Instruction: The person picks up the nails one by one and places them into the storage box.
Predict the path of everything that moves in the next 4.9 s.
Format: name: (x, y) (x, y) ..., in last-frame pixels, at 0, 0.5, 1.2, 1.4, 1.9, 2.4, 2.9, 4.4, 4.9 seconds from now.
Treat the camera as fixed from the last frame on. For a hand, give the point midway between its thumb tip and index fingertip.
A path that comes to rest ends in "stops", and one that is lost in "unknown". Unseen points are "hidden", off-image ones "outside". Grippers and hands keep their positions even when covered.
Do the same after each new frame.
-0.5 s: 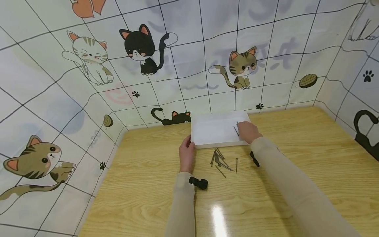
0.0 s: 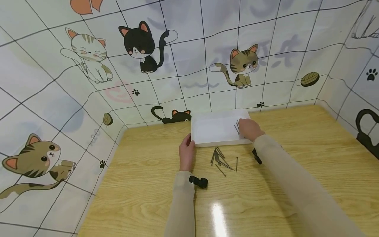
dark metal nail: (237, 164) (237, 164) (237, 164) (237, 164) (237, 164) (237, 164) (235, 159) (237, 156) (237, 154)
right hand: (244, 128) (240, 125) (238, 142) (238, 143) (237, 150) (235, 157) (237, 157) stops

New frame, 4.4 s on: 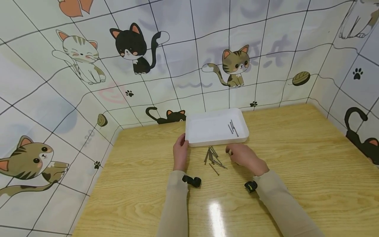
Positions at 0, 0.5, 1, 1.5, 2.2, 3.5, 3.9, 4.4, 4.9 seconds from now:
dark metal nail: (230, 155) (230, 153) (234, 139) (234, 129) (229, 128) hidden hidden hidden hidden
right hand: (231, 154) (231, 153) (233, 140) (234, 127) (229, 126) (230, 130) (230, 129) (226, 127) (226, 127)

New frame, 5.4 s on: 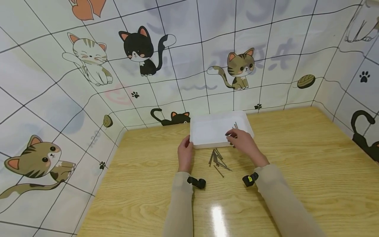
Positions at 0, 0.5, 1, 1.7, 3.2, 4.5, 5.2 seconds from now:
dark metal nail: hidden hidden hidden hidden (218, 155) (225, 139) (233, 138)
right hand: (229, 136) (227, 142) (225, 148) (223, 155) (224, 158) (228, 138) (235, 133)

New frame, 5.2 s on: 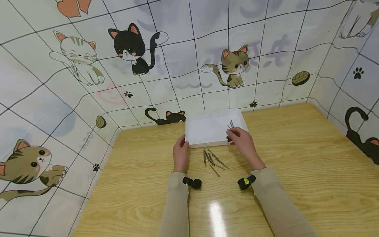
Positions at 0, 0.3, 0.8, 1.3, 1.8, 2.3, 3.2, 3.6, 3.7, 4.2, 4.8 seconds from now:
dark metal nail: (228, 137) (229, 137) (230, 132) (228, 125) (223, 123) (224, 122) (225, 127) stops
right hand: (230, 132) (230, 132) (233, 128) (229, 120) (224, 121) (226, 120) (227, 123) (227, 119) (227, 119) (224, 123) (219, 136)

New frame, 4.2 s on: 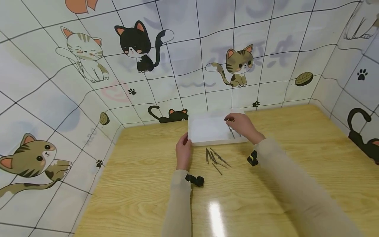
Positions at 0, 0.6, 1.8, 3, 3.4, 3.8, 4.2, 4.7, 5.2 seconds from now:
dark metal nail: hidden hidden hidden (216, 155) (216, 155) (218, 157) (221, 151) (224, 138) (225, 122)
right hand: (228, 122) (222, 134) (219, 152) (224, 157) (222, 158) (221, 156) (223, 150) (226, 137) (226, 121)

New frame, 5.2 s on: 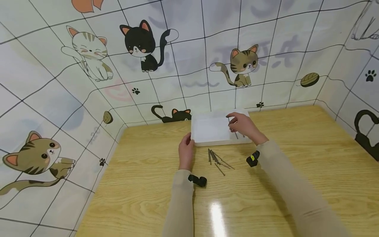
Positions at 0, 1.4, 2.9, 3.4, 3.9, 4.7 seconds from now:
dark metal nail: (229, 122) hidden hidden hidden (235, 129) (235, 129)
right hand: (230, 122) (233, 128) (225, 128) (224, 134) (225, 137) (223, 151)

